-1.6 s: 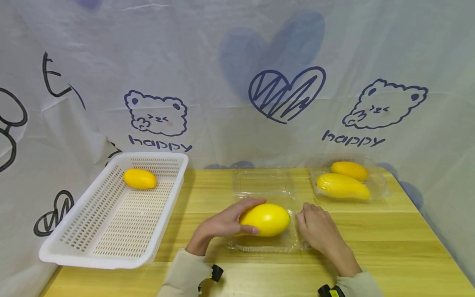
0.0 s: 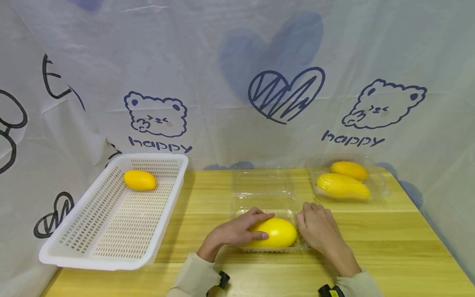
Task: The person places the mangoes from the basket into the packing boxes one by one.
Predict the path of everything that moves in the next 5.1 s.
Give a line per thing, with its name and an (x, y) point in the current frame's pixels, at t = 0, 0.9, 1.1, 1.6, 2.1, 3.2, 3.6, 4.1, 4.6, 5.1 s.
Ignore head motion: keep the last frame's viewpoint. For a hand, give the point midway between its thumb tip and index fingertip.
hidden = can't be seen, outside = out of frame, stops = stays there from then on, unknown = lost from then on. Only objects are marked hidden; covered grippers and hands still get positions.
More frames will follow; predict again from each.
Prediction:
left hand: (269, 220) (269, 222) (265, 216) (249, 176) (206, 141) (153, 166) (152, 178) (150, 184) unknown

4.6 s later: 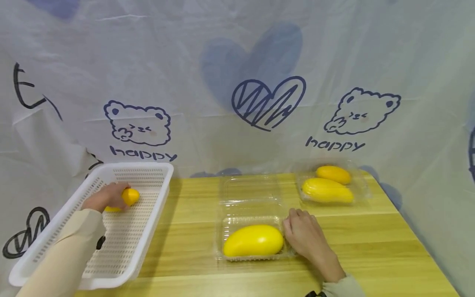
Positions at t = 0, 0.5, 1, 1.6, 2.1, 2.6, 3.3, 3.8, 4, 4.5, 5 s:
small orange-yellow mango: (123, 196) (120, 198) (124, 191) (133, 184) (156, 190) (179, 192) (197, 196) (218, 204) (225, 205) (236, 210) (242, 217)

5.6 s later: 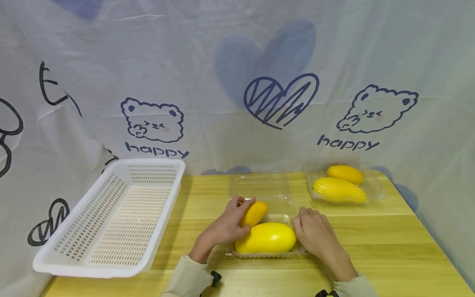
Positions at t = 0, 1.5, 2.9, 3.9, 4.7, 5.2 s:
clear plastic clamshell box: (263, 227) (263, 227) (263, 227) (263, 226) (261, 221) (260, 215)
left hand: (251, 208) (248, 215) (230, 191) (228, 183) (226, 180) (224, 178)

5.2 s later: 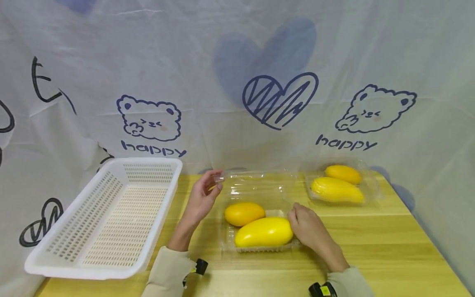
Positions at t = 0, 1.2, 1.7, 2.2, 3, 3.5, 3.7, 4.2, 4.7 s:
left hand: (222, 177) (232, 209) (232, 215) (233, 219) (271, 241) (282, 234) (282, 229) (283, 224) (284, 221)
right hand: (288, 211) (287, 199) (289, 202) (288, 207) (288, 211) (288, 211) stops

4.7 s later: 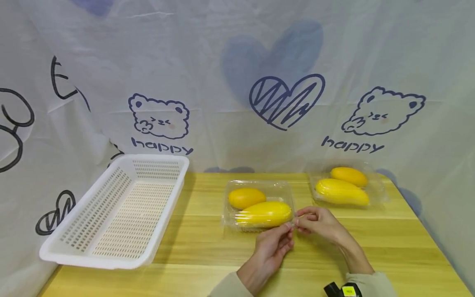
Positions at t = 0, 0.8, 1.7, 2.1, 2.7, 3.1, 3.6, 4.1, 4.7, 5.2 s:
left hand: (287, 220) (286, 217) (287, 227) (280, 227) (243, 202) (221, 202) (222, 207) (224, 206) stops
right hand: (290, 214) (289, 213) (289, 210) (288, 209) (289, 209) (288, 209) (292, 204) (269, 216) (236, 223) (231, 216)

